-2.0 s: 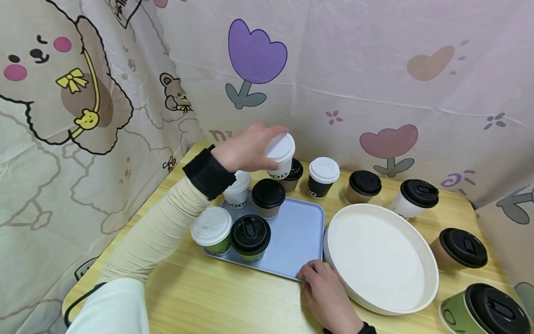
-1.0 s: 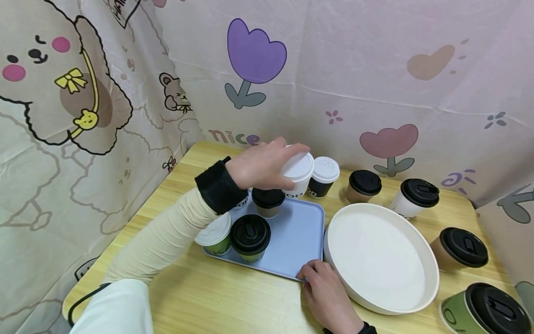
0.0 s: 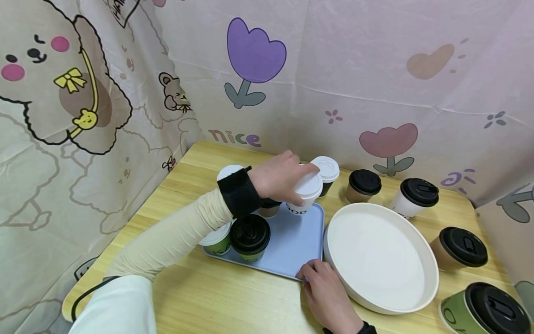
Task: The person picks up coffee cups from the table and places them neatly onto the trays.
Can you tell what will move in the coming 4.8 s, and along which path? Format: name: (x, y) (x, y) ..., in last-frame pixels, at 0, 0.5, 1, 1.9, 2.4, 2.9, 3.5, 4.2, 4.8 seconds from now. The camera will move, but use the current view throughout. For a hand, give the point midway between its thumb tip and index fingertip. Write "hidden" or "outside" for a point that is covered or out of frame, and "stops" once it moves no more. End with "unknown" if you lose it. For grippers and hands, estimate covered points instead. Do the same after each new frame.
white coffee cup with white lid: (304, 191) (303, 197) (302, 202) (300, 209) (300, 209) (300, 202) stops
left hand: (306, 189) (306, 195) (305, 201) (304, 208) (303, 206) (309, 181) (290, 158) (293, 164) (293, 169)

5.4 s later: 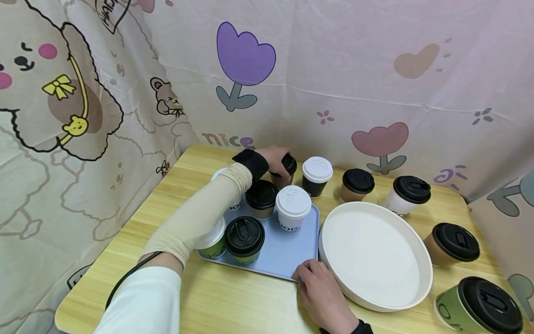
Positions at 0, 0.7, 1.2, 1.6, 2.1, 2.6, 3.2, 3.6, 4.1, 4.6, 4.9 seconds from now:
brown coffee cup with black lid: (283, 170) (273, 150) (278, 144) (281, 143) (282, 153) (287, 165) (291, 186) (290, 198) (290, 213) (289, 220) (290, 225)
left hand: (286, 165) (273, 145) (278, 140) (279, 141) (283, 151) (289, 165) (294, 187) (293, 201) (293, 217) (293, 224) (293, 228)
right hand: (294, 286) (293, 275) stops

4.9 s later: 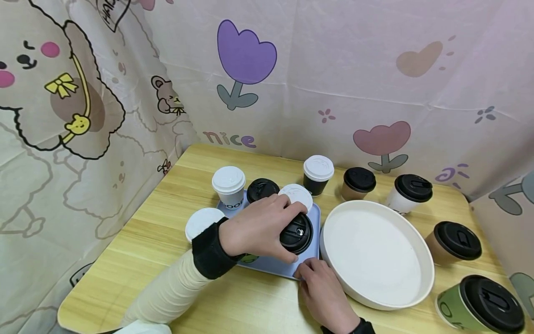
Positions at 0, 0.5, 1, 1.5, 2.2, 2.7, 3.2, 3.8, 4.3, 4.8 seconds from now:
brown coffee cup with black lid: (294, 235) (293, 241) (293, 245) stops
left hand: (297, 236) (295, 243) (294, 247) (294, 250) (291, 249) (291, 249) (291, 250) stops

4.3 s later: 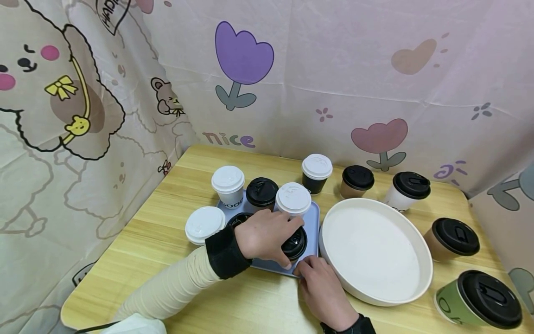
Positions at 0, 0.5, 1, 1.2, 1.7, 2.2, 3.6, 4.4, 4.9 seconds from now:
left hand: (289, 249) (289, 251) (289, 254) (289, 253) (288, 253) (288, 252) (337, 270) (341, 289) (347, 292)
right hand: (296, 281) (296, 282) (296, 281) (296, 281) (296, 280) (296, 281) (299, 286) (414, 283) (486, 268)

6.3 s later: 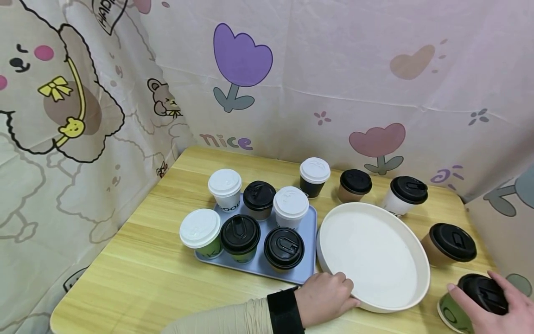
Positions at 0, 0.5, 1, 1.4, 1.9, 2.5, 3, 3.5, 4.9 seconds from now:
green coffee cup with black lid: (472, 303) (481, 296) (474, 282) (434, 266) (396, 250) (384, 237) (373, 226) (367, 222) (352, 220)
right hand: (478, 286) (492, 274) (482, 263) (433, 249) (389, 237) (376, 225) (365, 214) (359, 209) (345, 211)

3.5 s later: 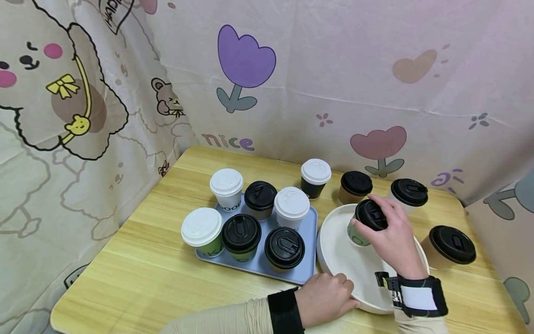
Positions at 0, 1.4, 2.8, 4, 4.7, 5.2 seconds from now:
green coffee cup with black lid: (367, 223) (353, 221) stops
right hand: (359, 210) (346, 212) (364, 202) (443, 232) stops

